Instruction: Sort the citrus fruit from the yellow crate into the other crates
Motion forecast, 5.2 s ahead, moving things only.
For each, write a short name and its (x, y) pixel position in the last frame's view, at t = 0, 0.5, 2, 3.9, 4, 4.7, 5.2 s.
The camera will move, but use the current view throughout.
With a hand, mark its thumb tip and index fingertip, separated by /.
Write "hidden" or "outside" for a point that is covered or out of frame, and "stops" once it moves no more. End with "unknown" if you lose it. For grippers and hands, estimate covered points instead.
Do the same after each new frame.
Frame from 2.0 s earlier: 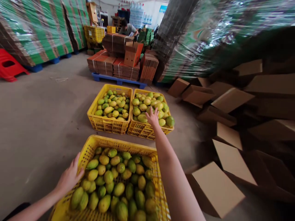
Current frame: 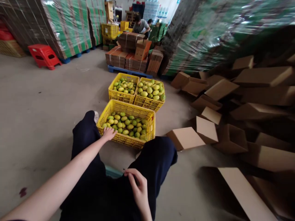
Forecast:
small green citrus fruit: hidden hidden hidden (138, 121) (135, 119) (130, 116) (141, 109)
left hand: (116, 132)/(114, 133) (117, 133)/(114, 133) (118, 134)/(118, 131) (127, 123)/(125, 120) (125, 124)/(124, 119) unknown
right hand: (129, 172)/(124, 174) (127, 154)/(126, 155) (135, 127)/(135, 123) (136, 123)/(136, 120) (134, 122)/(134, 119) (123, 117)/(127, 113) (135, 106)/(140, 104)

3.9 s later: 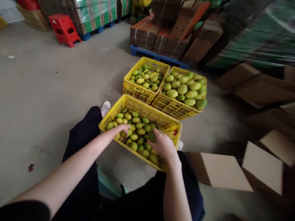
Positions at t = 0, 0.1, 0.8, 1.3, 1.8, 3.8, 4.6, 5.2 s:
large yellow-green citrus fruit: (129, 131) (130, 127) (129, 130) (128, 133) (135, 120) (140, 123) (152, 135) (168, 135)
small green citrus fruit: (152, 136) (148, 132) (140, 142) (162, 125) (159, 129) hidden (141, 128) (150, 128)
right hand: (149, 138)/(150, 134) (145, 137)/(146, 132) (125, 142)/(136, 132) (153, 119)/(161, 114) (162, 125)/(160, 117) unknown

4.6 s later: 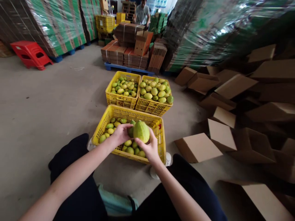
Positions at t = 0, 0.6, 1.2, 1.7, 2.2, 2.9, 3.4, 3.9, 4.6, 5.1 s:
large yellow-green citrus fruit: (142, 132) (152, 128) (148, 131) (153, 124) (155, 125) (144, 134) (141, 133) (147, 136) (155, 140) (157, 138)
small green citrus fruit: (132, 130) (138, 126) (134, 128) (137, 121) (138, 121) (132, 128) (129, 126) (127, 129) (129, 133) (134, 133)
left hand: (135, 125)/(136, 123) (141, 131)/(143, 120) (135, 117)/(137, 124) (140, 125)/(133, 117) (136, 121)/(134, 114) (136, 119)/(135, 118) (129, 115)/(133, 120) (132, 121)/(131, 122) (129, 127)/(135, 128) (135, 124)/(144, 127)
right hand: (134, 137)/(140, 124) (149, 130)/(154, 119) (152, 126)/(148, 127) (150, 127)/(156, 122) (150, 131)/(157, 119) (141, 128)/(138, 127) (143, 121)/(135, 124) unknown

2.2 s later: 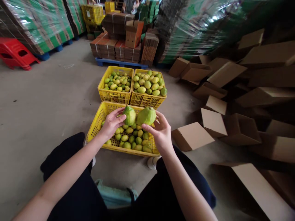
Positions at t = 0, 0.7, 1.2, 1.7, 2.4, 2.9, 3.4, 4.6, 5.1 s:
large yellow-green citrus fruit: (146, 117) (136, 128) (134, 127) (140, 130) (149, 132) (150, 130) (153, 125) (156, 119) (148, 121)
small green citrus fruit: (129, 115) (125, 123) (122, 121) (120, 124) (123, 128) (127, 127) (132, 121) stops
left hand: (127, 115)/(125, 108) (127, 113)/(128, 113) (121, 110)/(125, 115) (125, 116)/(123, 117) (123, 122)/(129, 122) (128, 118)/(137, 121) (129, 117)/(135, 116) (138, 128)/(135, 113) (129, 124)/(135, 119)
right hand: (141, 124)/(149, 111) (133, 122)/(131, 121) (135, 115)/(128, 119) unknown

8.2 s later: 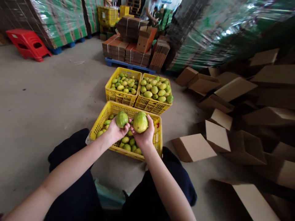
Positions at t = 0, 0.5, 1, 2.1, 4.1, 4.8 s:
large yellow-green citrus fruit: (140, 122) (140, 122) (144, 121) (156, 122) (164, 127) (150, 130)
small green citrus fruit: (122, 120) (125, 117) (130, 117) (136, 121) (135, 125) (137, 123)
left hand: (123, 117)/(129, 115) (122, 113)/(132, 114) (125, 110)/(136, 114) (137, 130)/(143, 114) (137, 125)/(136, 123) (137, 127)/(143, 118)
right hand: (147, 113)/(137, 117) (143, 115)/(135, 118) (149, 115)/(141, 116) (154, 128)/(152, 121) (165, 121)/(161, 123) (142, 130)/(155, 125)

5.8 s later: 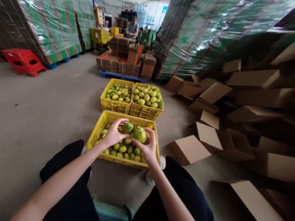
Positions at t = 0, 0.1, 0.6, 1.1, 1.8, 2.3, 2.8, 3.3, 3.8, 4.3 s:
large yellow-green citrus fruit: (139, 135) (139, 134) (138, 132) (132, 127) (135, 131) (133, 135) (135, 134) (132, 136) (131, 137) (125, 135)
small green citrus fruit: (128, 128) (127, 127) (127, 123) (119, 124) (123, 126) (118, 130) (117, 130) (117, 130) (115, 130) (112, 125)
left hand: (131, 135)/(129, 122) (131, 134)/(126, 122) (129, 128)/(127, 120) (125, 120)/(123, 119) (121, 119)/(124, 116) (119, 121)/(121, 123) unknown
right hand: (133, 138)/(142, 130) (132, 138)/(141, 130) (139, 131)/(140, 127) (137, 125)/(133, 125) (141, 125)/(135, 126) (136, 125)/(132, 129) (138, 124)/(134, 128) (133, 125)/(131, 128) (131, 126)/(130, 129) (125, 124)/(123, 127)

